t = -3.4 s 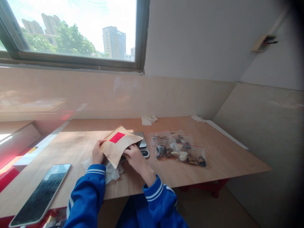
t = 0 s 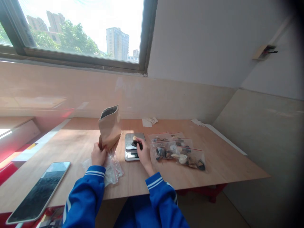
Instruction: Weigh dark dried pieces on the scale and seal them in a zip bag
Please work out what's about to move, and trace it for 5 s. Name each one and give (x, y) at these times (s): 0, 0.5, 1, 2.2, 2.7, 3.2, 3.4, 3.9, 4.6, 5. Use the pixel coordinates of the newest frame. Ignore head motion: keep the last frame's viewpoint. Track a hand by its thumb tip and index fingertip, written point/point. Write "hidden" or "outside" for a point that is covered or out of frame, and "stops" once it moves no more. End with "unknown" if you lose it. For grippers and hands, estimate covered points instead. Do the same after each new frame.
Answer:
brown paper pouch with red label: (110, 129) (112, 129) (116, 132) (123, 144) (123, 145) (119, 143) (119, 142) (118, 140) (110, 129) (110, 129)
dark round dried slice: hidden hidden hidden hidden hidden hidden hidden hidden (145, 130) (138, 134)
left hand: (106, 146)/(102, 144) (107, 146)/(103, 143) (107, 148)/(104, 144) (108, 151)/(107, 145) (106, 152)/(106, 146) (108, 150)/(106, 145) stops
right hand: (139, 145)/(136, 139) (145, 143)/(144, 139) (148, 135)/(146, 134) unknown

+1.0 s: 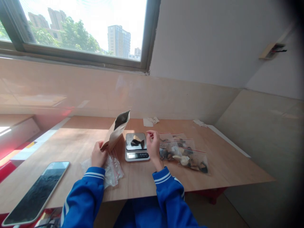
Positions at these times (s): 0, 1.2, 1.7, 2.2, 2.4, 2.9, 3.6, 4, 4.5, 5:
brown paper pouch with red label: (116, 131) (124, 143) (123, 145) (119, 143) (119, 141) (119, 139) (110, 128) stops
dark round dried slice: hidden hidden hidden hidden hidden hidden (147, 130) (139, 134) (144, 131) (149, 132)

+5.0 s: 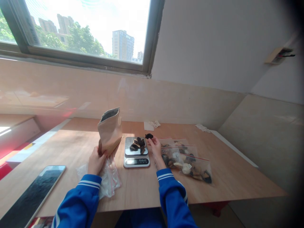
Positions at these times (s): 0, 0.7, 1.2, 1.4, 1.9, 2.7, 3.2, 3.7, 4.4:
dark round dried slice: (149, 136) (145, 136) (144, 137) (149, 133) (156, 140) hidden hidden hidden hidden
right hand: (149, 139)/(151, 137) (145, 138)/(145, 138) (146, 139)/(145, 139) (151, 137)/(150, 137) (159, 138)/(157, 138) (140, 145)/(141, 140) (140, 145)/(140, 139) (143, 138)/(142, 137) (130, 142)/(130, 143)

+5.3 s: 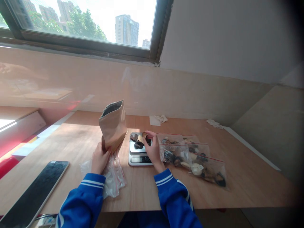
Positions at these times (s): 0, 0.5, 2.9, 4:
left hand: (110, 147)/(107, 142) (110, 147)/(107, 143) (97, 159)/(100, 163) (110, 174)/(110, 171)
right hand: (146, 138)/(147, 132) (138, 152)/(129, 148) (162, 144)/(157, 143) (159, 148)/(153, 149)

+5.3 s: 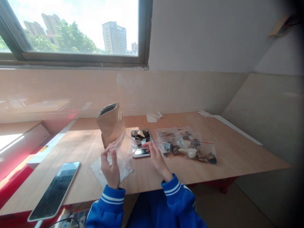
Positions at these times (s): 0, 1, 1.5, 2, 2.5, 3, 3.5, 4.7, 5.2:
bunch of dark dried pieces: (140, 136) (134, 140) (141, 135) (137, 136) (139, 133) (139, 135) (142, 136) (122, 144) (120, 148)
left hand: (114, 151)/(113, 148) (120, 150)/(118, 147) (119, 152)/(117, 149) (120, 152)/(117, 149) (121, 153)/(118, 149) (121, 151)/(118, 149) (120, 151)/(117, 149) (119, 148)/(115, 144) (112, 152)/(112, 147)
right hand: (149, 143)/(143, 148) (140, 133)/(135, 131) (149, 145)/(144, 143) (134, 138)/(131, 136) (134, 140)/(131, 139) (137, 138)/(140, 129) (141, 137)/(141, 132) (120, 139)/(119, 135) (135, 166)/(130, 163)

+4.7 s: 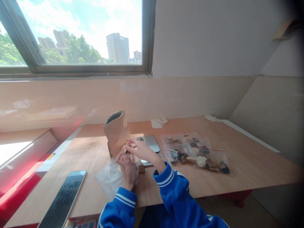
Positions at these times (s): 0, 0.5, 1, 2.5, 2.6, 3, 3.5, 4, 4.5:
clear zip bag with red seal: (131, 158) (129, 155) (129, 155) (131, 153) (133, 153) (143, 163) (150, 169) stops
bunch of dark dried pieces: (129, 152) (126, 156) (126, 156) (131, 155) (133, 155) (145, 167) (154, 174) (149, 170) (151, 174)
left hand: (126, 156)/(121, 152) (119, 160)/(119, 154) (123, 160)/(120, 158) (123, 161)/(120, 158) (126, 163)/(126, 157) (129, 157)/(127, 154) (138, 163)/(137, 162) (131, 163)/(132, 160) (136, 164)/(135, 162)
right hand: (127, 147)/(125, 142) (142, 175)/(137, 172) (148, 148)/(146, 143) (136, 167)/(141, 155) (137, 164)/(141, 154) (159, 159)/(150, 162) (160, 161)/(154, 158) (169, 157)/(160, 157) (168, 159)/(164, 157)

